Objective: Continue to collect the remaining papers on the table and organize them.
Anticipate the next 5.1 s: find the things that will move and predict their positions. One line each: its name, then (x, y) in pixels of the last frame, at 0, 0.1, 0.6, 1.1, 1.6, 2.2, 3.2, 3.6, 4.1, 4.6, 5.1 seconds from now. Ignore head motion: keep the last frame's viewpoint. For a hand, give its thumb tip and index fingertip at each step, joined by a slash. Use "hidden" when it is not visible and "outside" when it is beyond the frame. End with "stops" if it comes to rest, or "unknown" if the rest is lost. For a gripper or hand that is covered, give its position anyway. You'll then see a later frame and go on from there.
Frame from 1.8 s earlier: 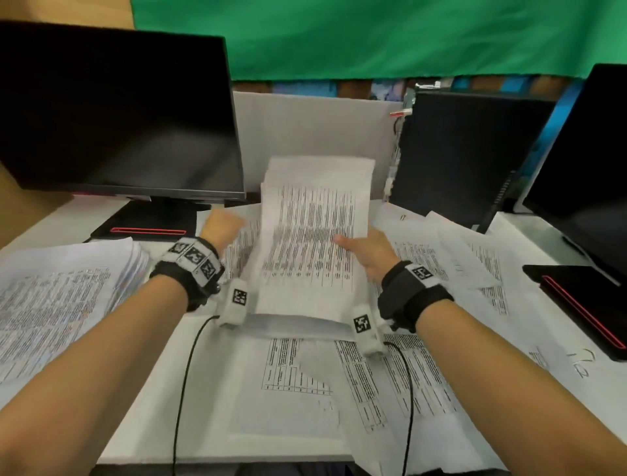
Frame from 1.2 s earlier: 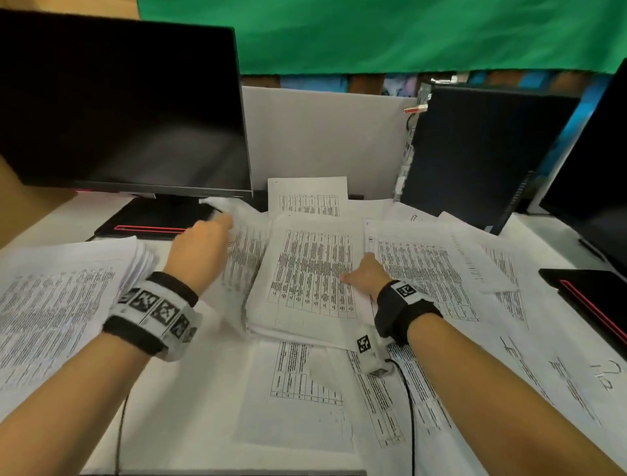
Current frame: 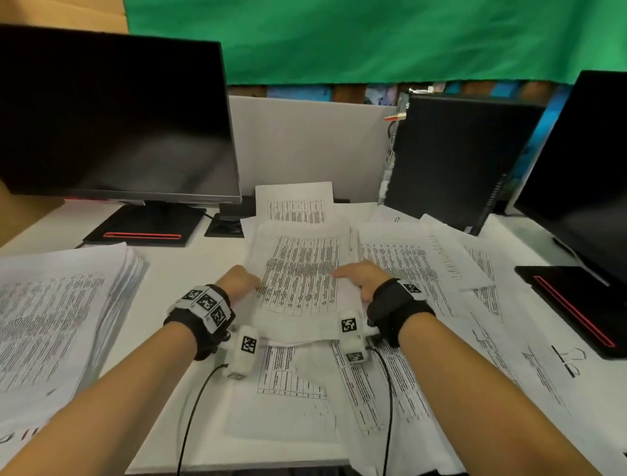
stack of printed papers: (299, 277) (297, 273) (282, 194) (297, 203) (310, 177) (290, 250) (287, 285) (305, 277) (307, 282) (407, 202) (332, 219)
left hand: (259, 285)/(253, 286) (248, 286)/(245, 287) (223, 175)/(205, 160) (253, 164)/(248, 147) (236, 232)/(237, 222) (198, 242)/(206, 233) (201, 283)/(206, 284) (210, 286)/(223, 289) (225, 294)/(228, 287) (225, 292)/(225, 277) (232, 190)/(227, 186)
right hand: (330, 278)/(341, 273) (326, 277)/(334, 258) (312, 201)/(315, 177) (329, 188)/(333, 168) (350, 206)/(351, 188) (376, 225)/(376, 212) (363, 248)/(363, 243) (378, 244)/(380, 255) (377, 245)/(371, 252) (469, 222)/(470, 217) (413, 208)/(407, 196)

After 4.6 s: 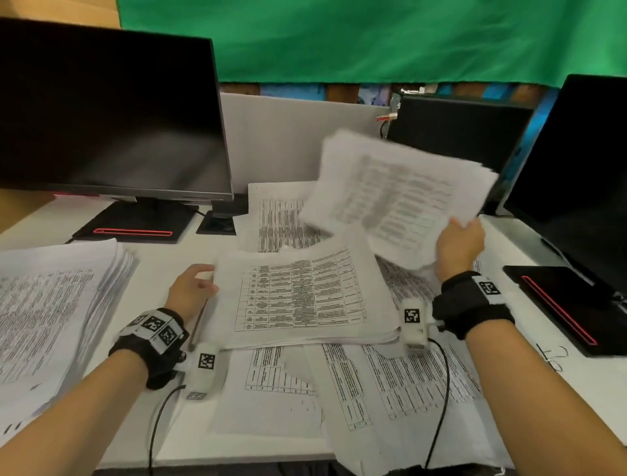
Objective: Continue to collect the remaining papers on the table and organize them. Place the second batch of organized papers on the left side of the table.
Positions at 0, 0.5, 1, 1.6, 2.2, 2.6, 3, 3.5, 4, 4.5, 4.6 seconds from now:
stack of printed papers: (397, 201) (321, 216) (303, 218) (296, 231) (294, 272) (276, 262) (275, 263) (190, 216) (215, 275) (133, 305) (131, 314)
left hand: (215, 289)/(215, 273) (221, 187)/(217, 183) (203, 211)/(210, 202) (207, 210)/(210, 199) (212, 261)/(208, 254) (179, 250)/(188, 234) (185, 247)/(193, 234) unknown
right hand: (456, 221)/(458, 217) (401, 206)/(395, 195) (383, 227)/(377, 207) (360, 233)/(357, 218) (359, 271)/(357, 255) (351, 257)/(341, 234) (344, 244)/(352, 231) (217, 253)/(218, 251) (240, 279)/(236, 275) (179, 295)/(183, 297) (184, 284)/(191, 288)

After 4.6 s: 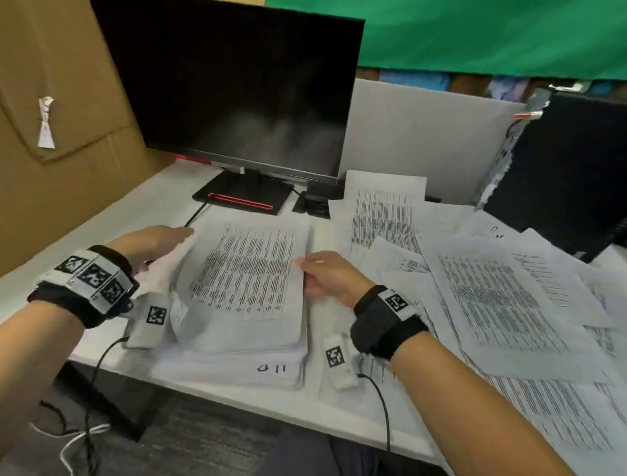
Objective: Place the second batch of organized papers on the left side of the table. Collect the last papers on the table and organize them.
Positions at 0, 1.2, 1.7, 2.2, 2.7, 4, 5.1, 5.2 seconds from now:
bundle of printed papers: hidden (419, 295) (423, 297) (417, 303) (426, 295) (429, 289) (462, 258) (471, 256)
left hand: (192, 232)/(187, 238) (373, 293)/(378, 286) (384, 296)/(380, 287) (397, 278)/(396, 281) (385, 281)/(395, 284) (393, 282)/(399, 274) (410, 244)/(428, 250) (422, 239)/(425, 231)
right hand: (297, 257)/(298, 263) (517, 286)/(515, 289) (610, 206)/(586, 193) (461, 308)/(444, 291) (534, 308)/(538, 315) (513, 329)/(520, 327) (543, 292)/(527, 289) (557, 260)/(534, 282)

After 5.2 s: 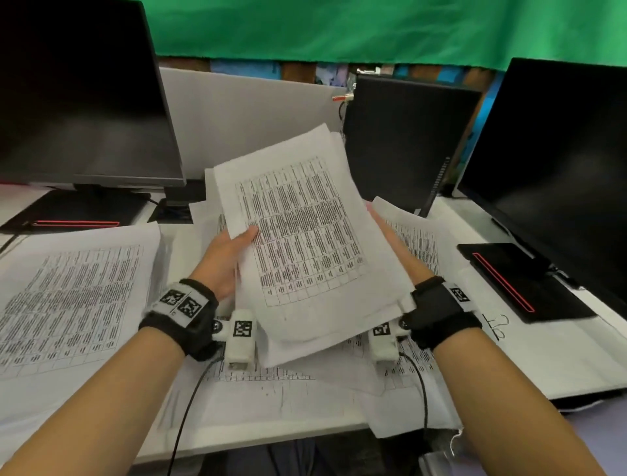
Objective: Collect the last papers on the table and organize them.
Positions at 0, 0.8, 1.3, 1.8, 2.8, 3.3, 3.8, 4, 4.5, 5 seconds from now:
bundle of printed papers: (304, 234) (288, 171) (216, 206) (258, 239) (294, 280) (282, 265) (299, 265) (305, 277) (304, 151) (287, 202)
left hand: (257, 228)/(264, 218) (252, 149)/(250, 131) (220, 254)/(215, 258) (238, 271)/(235, 257) (263, 289)/(272, 278) (251, 256)/(257, 266) (245, 272)/(246, 273) (266, 282)/(253, 275) (224, 169)/(207, 155) (207, 168)/(209, 152)
right hand: (367, 222)/(354, 245) (319, 169)/(322, 143) (343, 265)/(380, 248) (442, 195)/(434, 198) (356, 244)/(363, 246) (308, 314)/(303, 316) (345, 284)/(338, 281) (351, 235)/(333, 251) (338, 197)/(341, 171) (316, 191)/(324, 168)

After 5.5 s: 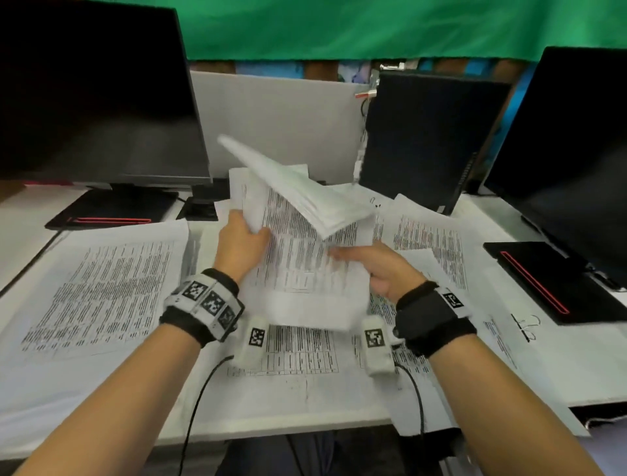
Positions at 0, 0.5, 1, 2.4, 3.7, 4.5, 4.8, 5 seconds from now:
bundle of printed papers: (306, 240) (346, 257) hidden (333, 269) (330, 266) (302, 160) (284, 188) (274, 181)
printed sheet: (271, 194) (271, 194) hidden (301, 112) hidden hidden hidden hidden
printed sheet: (291, 351) (274, 310) (341, 193) hidden hidden hidden hidden hidden
left hand: (264, 224)/(248, 215) (253, 281)/(242, 277) (286, 169)/(282, 166) (257, 122)/(244, 119) (269, 268)/(273, 268) (232, 158)/(229, 156) (204, 143)/(212, 142) (186, 139)/(196, 130)
right hand: (330, 256)/(326, 247) (372, 270)/(367, 269) (361, 275)/(359, 271) (364, 268)/(366, 266) (391, 247)/(371, 260) (338, 194)/(338, 176) (310, 153)/(317, 142) (310, 142)/(319, 133)

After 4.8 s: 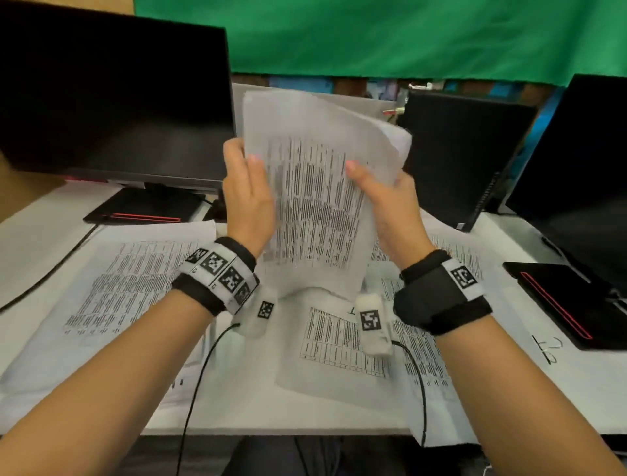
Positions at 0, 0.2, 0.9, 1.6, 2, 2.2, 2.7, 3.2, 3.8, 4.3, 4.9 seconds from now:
bundle of printed papers: (318, 196) (309, 189) (228, 213) (133, 284) stops
thin bunch of printed sheets: hidden hidden hidden hidden (324, 288) (291, 246) (326, 266) (314, 272) (321, 276) (322, 272) (266, 189)
left hand: (251, 152)/(258, 151) (236, 147)/(245, 140) (161, 225)/(175, 223) (223, 255)/(219, 245) (298, 293)/(302, 274) (264, 272)/(266, 256) (293, 283)/(298, 280) (293, 265)/(302, 276) (277, 267)/(277, 263) (297, 272)/(273, 265) (246, 240)/(259, 236)
right hand: (347, 166)/(352, 155) (348, 156)/(354, 147) (300, 243)/(299, 243) (378, 326)/(383, 311) (323, 238)/(329, 230) (392, 309)/(397, 271) (423, 244)/(418, 243) (330, 328)/(318, 284) (371, 274)/(356, 265) (336, 313)/(333, 290) (331, 310)/(324, 275)

